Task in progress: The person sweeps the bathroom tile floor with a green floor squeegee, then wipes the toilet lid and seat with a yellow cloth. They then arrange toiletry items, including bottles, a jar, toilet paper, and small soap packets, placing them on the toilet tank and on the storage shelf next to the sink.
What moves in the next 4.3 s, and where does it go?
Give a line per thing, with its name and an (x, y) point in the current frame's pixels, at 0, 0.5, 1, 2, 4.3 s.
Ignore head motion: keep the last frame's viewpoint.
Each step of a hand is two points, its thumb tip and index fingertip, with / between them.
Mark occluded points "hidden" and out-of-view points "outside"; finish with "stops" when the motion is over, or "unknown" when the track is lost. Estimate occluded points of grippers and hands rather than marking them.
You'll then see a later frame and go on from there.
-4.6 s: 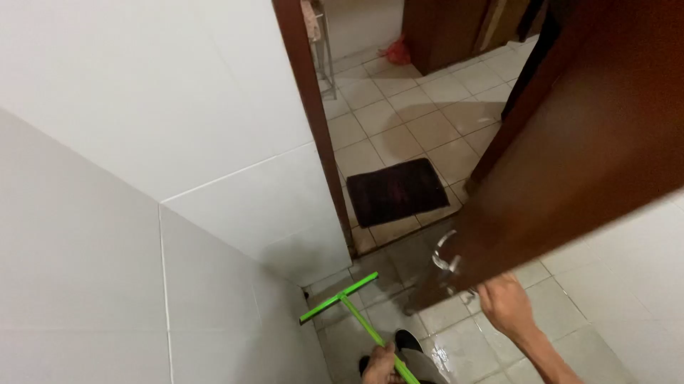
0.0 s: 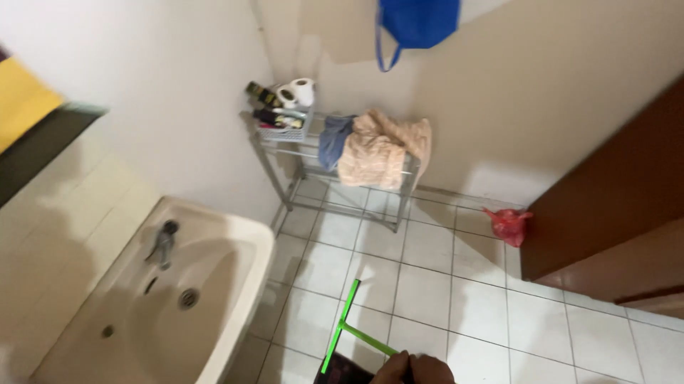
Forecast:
green floor squeegee: (355, 332) (415, 290) (459, 258) (501, 215) (486, 197)
right hand: (411, 381)/(417, 374) (462, 321)/(463, 316) (499, 293)/(498, 291) (555, 206)/(553, 204) (455, 212)/(450, 217)

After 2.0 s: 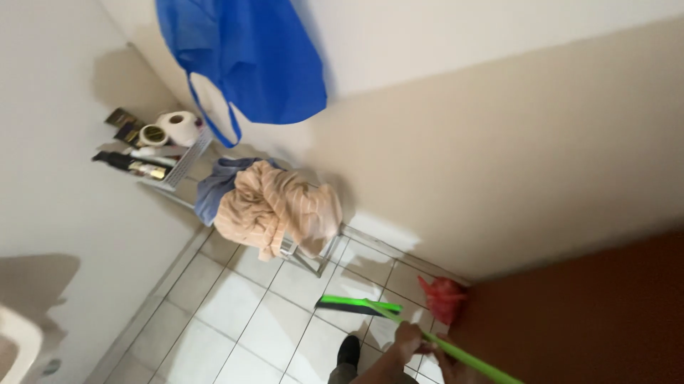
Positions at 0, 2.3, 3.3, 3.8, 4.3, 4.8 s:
green floor squeegee: (393, 318) (383, 292) hidden hidden hidden hidden
black pump bottle: (130, 164) (130, 164) (130, 164) (130, 164) (115, 159) (83, 148)
left hand: (428, 325)/(430, 336) (308, 309)/(314, 312) (125, 231)/(142, 226) (103, 172)/(116, 176) (113, 170)/(114, 168) (69, 158)/(66, 153)
right hand: (434, 346)/(438, 338) (341, 302)/(340, 303) (195, 179)/(196, 180) (111, 149)/(112, 142) (110, 158)/(107, 144) (79, 154)/(80, 139)

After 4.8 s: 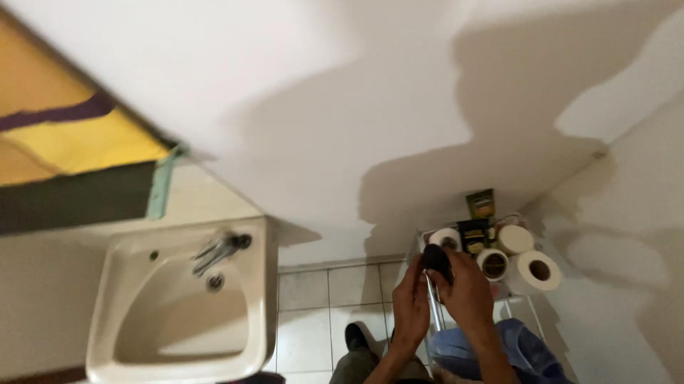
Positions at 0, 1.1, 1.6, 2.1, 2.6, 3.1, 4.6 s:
black pump bottle: (436, 261) outside outside outside outside outside outside
left hand: (419, 275)/(419, 255) outside outside outside outside outside outside
right hand: (430, 271)/(444, 250) outside outside outside outside outside outside

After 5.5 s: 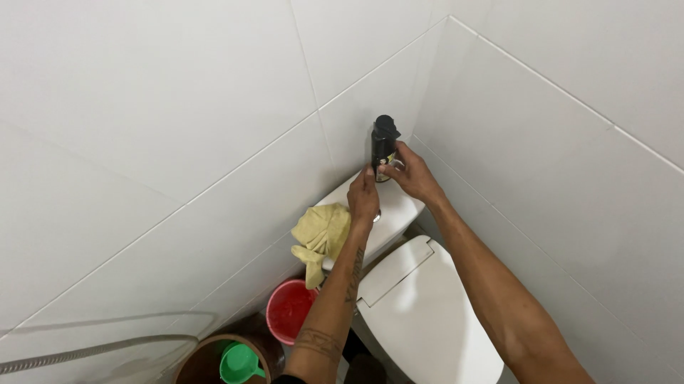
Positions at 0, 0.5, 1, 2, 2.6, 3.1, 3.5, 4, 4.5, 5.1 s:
black pump bottle: (384, 148) (385, 146) (385, 150) (385, 150) (385, 150) (385, 150) (385, 148) (384, 153) (331, 191) (325, 191)
yellow cloth: (321, 237) (321, 237) (321, 237) (359, 289) (400, 305) (427, 327) stops
left hand: (368, 168)/(370, 164) (373, 166)/(372, 161) (360, 194)/(350, 183) (361, 278)/(363, 274) (408, 288)/(410, 286) (401, 255)/(403, 252) (378, 173)/(370, 161) (379, 181)/(368, 161) (328, 226)/(317, 197) (321, 230)/(311, 198)
right hand: (378, 167)/(383, 143) (382, 164)/(385, 145) (381, 191)/(396, 165) (371, 287)/(364, 273) (409, 285)/(407, 280) (404, 231)/(404, 228) (397, 152)/(401, 131) (392, 165)/(388, 147) (338, 201)/(336, 179) (331, 203)/(331, 180)

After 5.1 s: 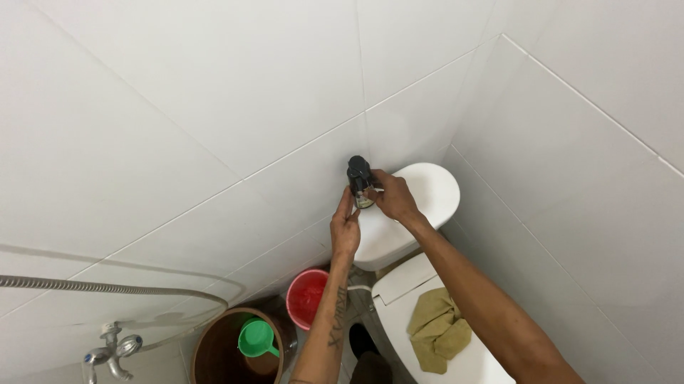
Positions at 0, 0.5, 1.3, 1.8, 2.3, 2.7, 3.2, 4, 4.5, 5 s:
yellow cloth: (438, 329) (438, 329) (442, 321) (452, 374) outside outside outside outside outside outside
left hand: (352, 217)/(348, 187) (366, 223)/(352, 201) (442, 337)/(434, 307) outside/(445, 373) outside outside unknown
right hand: (365, 193)/(368, 173) (381, 200)/(390, 177) (447, 323)/(451, 300) (462, 375)/(459, 364) outside outside outside outside unknown

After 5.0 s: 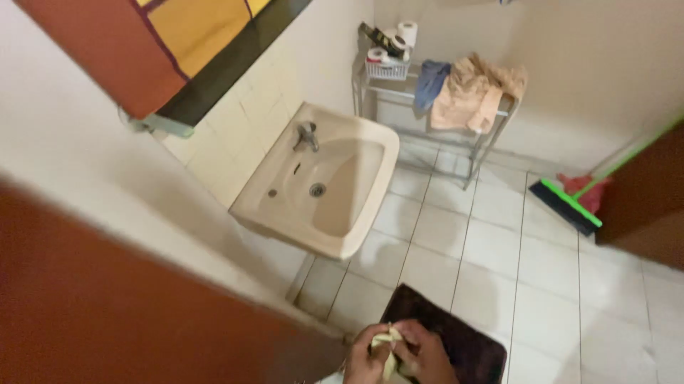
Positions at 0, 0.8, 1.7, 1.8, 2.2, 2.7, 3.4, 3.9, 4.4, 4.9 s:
yellow cloth: (389, 348) (402, 255) (341, 235) stops
black toiletry tube: (383, 42) (383, 42) (383, 42) (383, 42) (383, 42) (383, 42) (383, 42) (377, 42) (380, 21) (394, 60)
left hand: (384, 341)/(386, 328) (391, 248)/(382, 240) (421, 222)/(415, 215) (438, 218)/(433, 215) (467, 153)/(466, 157) (450, 111)/(450, 115) (373, 54)/(377, 59) (366, 31)/(370, 41) (373, 10)/(367, 24) (384, 69)/(384, 76)
right hand: (392, 340)/(391, 330) (396, 237)/(392, 230) (417, 198)/(413, 198) (426, 192)/(422, 195) (457, 153)/(453, 159) (456, 107)/(452, 115) (388, 28)/(387, 33) (376, 31)/(373, 26) (383, 7)/(380, 4) (400, 26)/(394, 27)

